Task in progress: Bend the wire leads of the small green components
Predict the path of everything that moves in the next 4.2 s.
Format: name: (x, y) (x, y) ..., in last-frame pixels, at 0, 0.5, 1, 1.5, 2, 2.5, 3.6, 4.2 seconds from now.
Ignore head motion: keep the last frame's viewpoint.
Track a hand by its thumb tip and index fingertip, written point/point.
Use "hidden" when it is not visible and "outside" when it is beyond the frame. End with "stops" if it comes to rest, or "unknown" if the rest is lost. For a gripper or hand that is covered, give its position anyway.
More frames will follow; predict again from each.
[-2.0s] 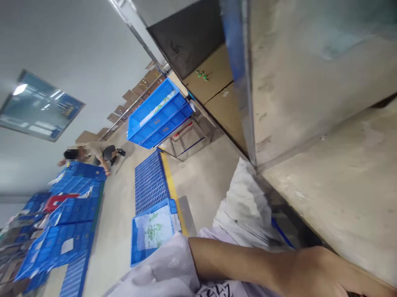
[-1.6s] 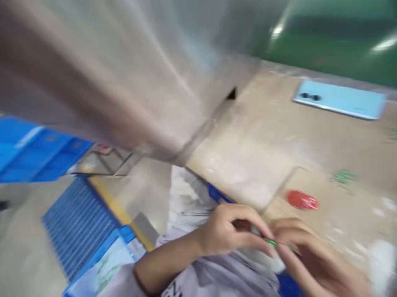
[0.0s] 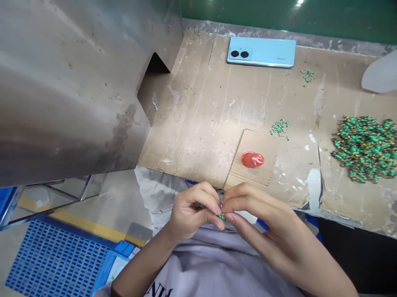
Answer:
small green and gold component: (222, 217) (220, 214) (220, 214) (221, 220) (223, 226) (227, 232) (235, 232) (235, 230)
left hand: (232, 238)/(221, 218) (223, 235)/(214, 213) (229, 240)/(212, 214) (236, 247)/(213, 221) (238, 249)/(213, 228) (245, 252)/(216, 232) (251, 253)/(223, 232) (252, 249)/(224, 230)
right hand: (229, 215)/(222, 225) (226, 221)/(220, 219) (226, 220)/(222, 221) (229, 223)/(223, 233) (231, 226)/(224, 241) (233, 230)/(227, 249) (241, 232)/(244, 248) (240, 230)/(242, 244)

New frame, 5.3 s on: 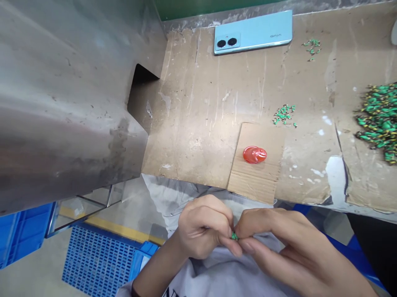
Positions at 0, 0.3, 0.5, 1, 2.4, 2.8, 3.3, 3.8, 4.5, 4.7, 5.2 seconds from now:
small green and gold component: (234, 236) (235, 236) (235, 235) (233, 233) (250, 234) (250, 231) (248, 227) (247, 215) (246, 206) (248, 207) (244, 203)
small green and gold component: hidden hidden hidden hidden hidden hidden (220, 223) (221, 217) (221, 212) (222, 212) (221, 208)
left hand: (255, 266)/(226, 241) (257, 267)/(225, 235) (254, 260)/(224, 233) (247, 254)/(224, 232) (246, 238)/(254, 230) (240, 228)/(255, 230) (244, 226)/(243, 231) (249, 214)/(250, 216) (247, 207)/(257, 209) (250, 207)/(259, 208) (249, 204)/(257, 202)
right hand: (242, 238)/(240, 253) (242, 238)/(241, 251) (241, 235)/(239, 248) (242, 236)/(235, 248) (263, 243)/(250, 256) (257, 236)/(249, 254) (252, 229)/(248, 245) (249, 219)/(245, 232) (250, 214)/(242, 227) (252, 214)/(244, 223) (249, 210)/(236, 215)

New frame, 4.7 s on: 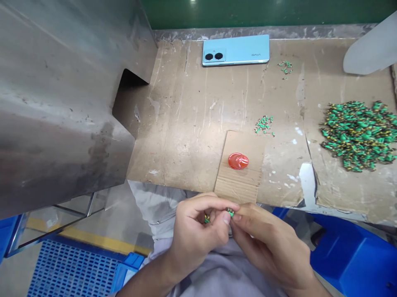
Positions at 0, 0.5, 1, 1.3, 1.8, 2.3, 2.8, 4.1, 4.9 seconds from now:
small green and gold component: (231, 213) (228, 208) (226, 206) (224, 205) (236, 219) (236, 225) (236, 219) (223, 203) (222, 192)
small green and gold component: (207, 219) (206, 214) (205, 211) (206, 209) (204, 214) (207, 215) (205, 212) (195, 207) (195, 198)
left hand: (233, 212)/(241, 213) (232, 210)/(239, 208) (234, 204)/(232, 209) (233, 203)/(231, 210) (247, 234)/(232, 219) (251, 241)/(233, 227) (250, 229)/(239, 222) (225, 203)/(225, 198) (222, 192)/(226, 190)
right hand: (235, 219)/(227, 229) (232, 216)/(220, 221) (234, 214)/(221, 222) (233, 215)/(220, 221) (242, 225)/(244, 224) (240, 230)/(244, 230) (239, 223)/(237, 227) (249, 207)/(256, 214) (283, 167)/(276, 165)

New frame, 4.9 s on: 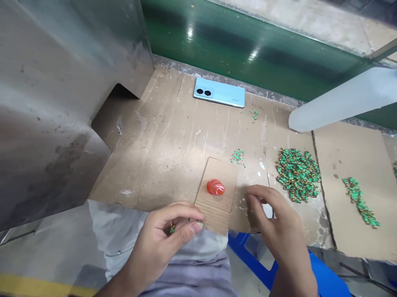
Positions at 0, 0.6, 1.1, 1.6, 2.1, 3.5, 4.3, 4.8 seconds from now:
small green and gold component: (200, 222) (199, 226) (211, 235) (209, 234) (206, 234) (206, 230) (207, 227) hidden
small green and gold component: (172, 229) (169, 229) (180, 245) (178, 243) (176, 240) (177, 233) hidden hidden
tiny green limb-shaped piece: (244, 165) (242, 166) (216, 224) (213, 229) (221, 221) (226, 191) (235, 197) (236, 205)
left hand: (200, 221)/(204, 220) (197, 224)/(198, 224) (213, 237)/(220, 233) (206, 238)/(219, 235) (208, 237)/(213, 230) (205, 228)/(210, 226) (203, 227)/(210, 227) (201, 219)/(215, 223)
right hand: (252, 197)/(246, 194) (245, 169)/(244, 172) (220, 223)/(217, 232) (214, 230)/(217, 228) (220, 219)/(221, 223) (227, 195)/(224, 198) (237, 200)/(236, 204) (240, 207)/(238, 212)

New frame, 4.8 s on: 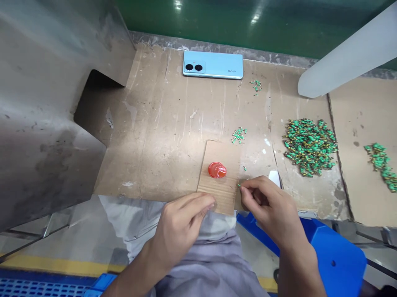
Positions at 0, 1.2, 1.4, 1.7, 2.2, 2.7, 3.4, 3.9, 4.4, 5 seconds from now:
small green and gold component: hidden (219, 218) (222, 227) (222, 227) (223, 230) (222, 237) (222, 248) stops
small green and gold component: hidden hidden (187, 225) (187, 225) hidden hidden (194, 230) hidden hidden hidden
tiny green limb-shaped piece: (239, 186) (239, 221) (226, 224) hidden hidden hidden hidden hidden hidden hidden
left hand: (203, 203)/(217, 206) (217, 215)/(222, 218) (225, 225)/(225, 224) (230, 230)/(223, 227) (228, 231)/(225, 229) (229, 238)/(223, 239) (229, 254)/(217, 248) (225, 249)/(216, 249) (233, 261)/(214, 246) (232, 263)/(210, 248)
right hand: (243, 188)/(242, 193) (240, 218)/(237, 224) (228, 225)/(226, 230) (227, 225)/(224, 231) (227, 224)/(224, 233) (225, 229)/(222, 239) (225, 244)/(221, 253) (221, 256)/(217, 255) (220, 252)/(219, 250) (223, 251)/(222, 259)

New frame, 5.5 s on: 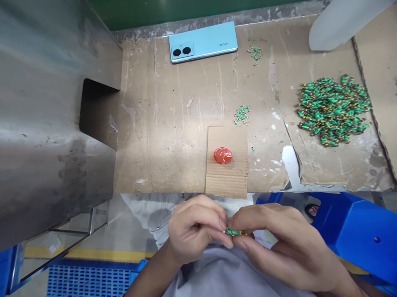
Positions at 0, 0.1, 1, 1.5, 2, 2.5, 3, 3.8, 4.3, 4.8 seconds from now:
small green and gold component: (233, 233) (233, 234) (238, 249) (237, 248) (237, 246) (237, 247) (236, 247) (231, 238) (232, 237) (231, 241)
left hand: (244, 249)/(223, 234) (247, 250)/(224, 234) (249, 265)/(224, 254) (253, 275)/(226, 248) (249, 265)/(227, 246) (244, 261)/(228, 245) (239, 261)/(225, 245) (234, 238)/(222, 239) (234, 247)/(221, 234) (238, 264)/(221, 238)
right hand: (233, 234)/(229, 239) (234, 236)/(231, 242) (236, 246)/(235, 263) (241, 261)/(241, 262) (243, 264)/(241, 260) (237, 261)/(233, 260) (238, 263)/(231, 259) (231, 253)/(224, 245) (229, 256)/(225, 241) (230, 261)/(226, 241)

